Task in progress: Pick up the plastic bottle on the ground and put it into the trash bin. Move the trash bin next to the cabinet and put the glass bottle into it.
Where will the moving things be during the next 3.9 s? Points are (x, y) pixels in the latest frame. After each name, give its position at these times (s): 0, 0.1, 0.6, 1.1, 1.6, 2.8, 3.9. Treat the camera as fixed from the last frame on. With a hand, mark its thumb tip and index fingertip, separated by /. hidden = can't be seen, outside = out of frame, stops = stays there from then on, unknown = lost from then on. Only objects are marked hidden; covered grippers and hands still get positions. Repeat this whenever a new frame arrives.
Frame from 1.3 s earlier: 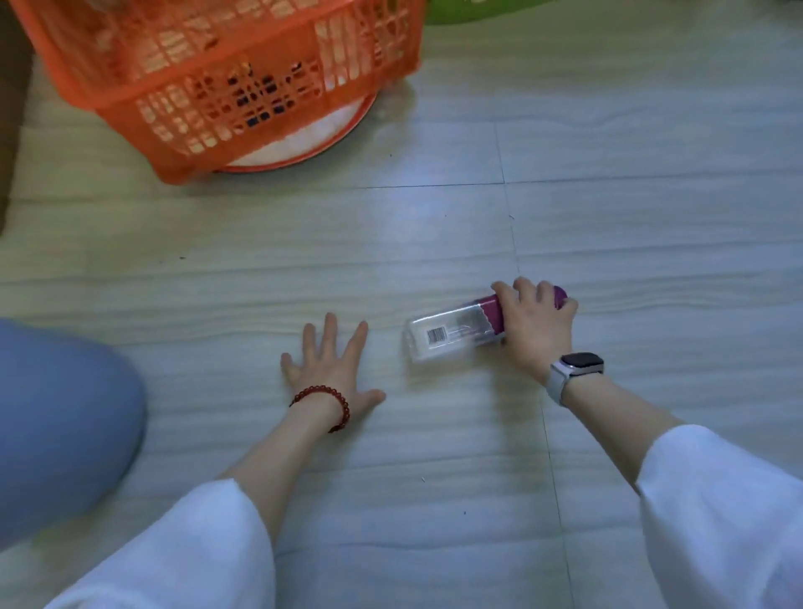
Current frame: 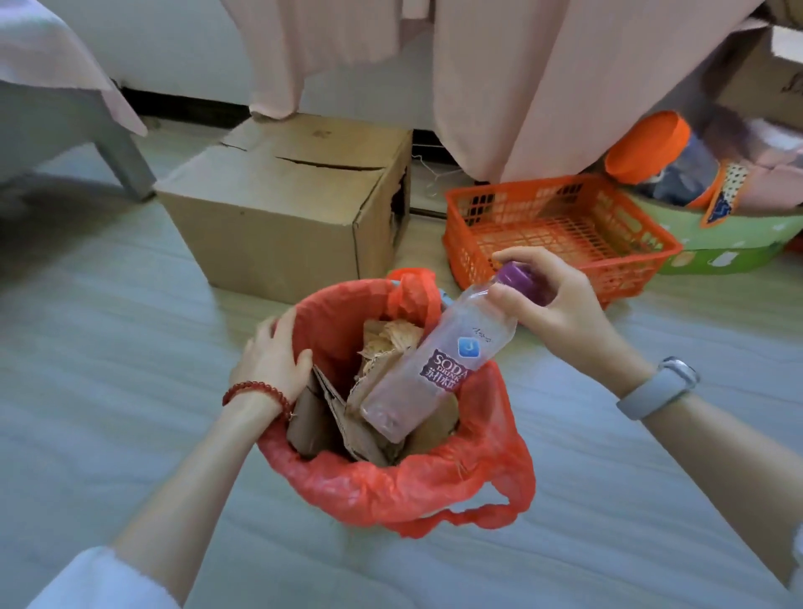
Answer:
clear plastic bottle with purple cap: (449, 355) (441, 363) (380, 404) (413, 418) stops
trash bin with red bag: (389, 408) (389, 408) (389, 408) (416, 428) (447, 443) hidden hidden
left hand: (306, 348)/(294, 306) (305, 346)/(294, 305) (300, 356)/(284, 314) (333, 338)/(317, 308) (362, 339)/(365, 313) unknown
right hand: (487, 287)/(489, 260) (446, 319)/(444, 282) (388, 353)/(378, 334) (490, 394)/(492, 339) (531, 375)/(544, 334) unknown

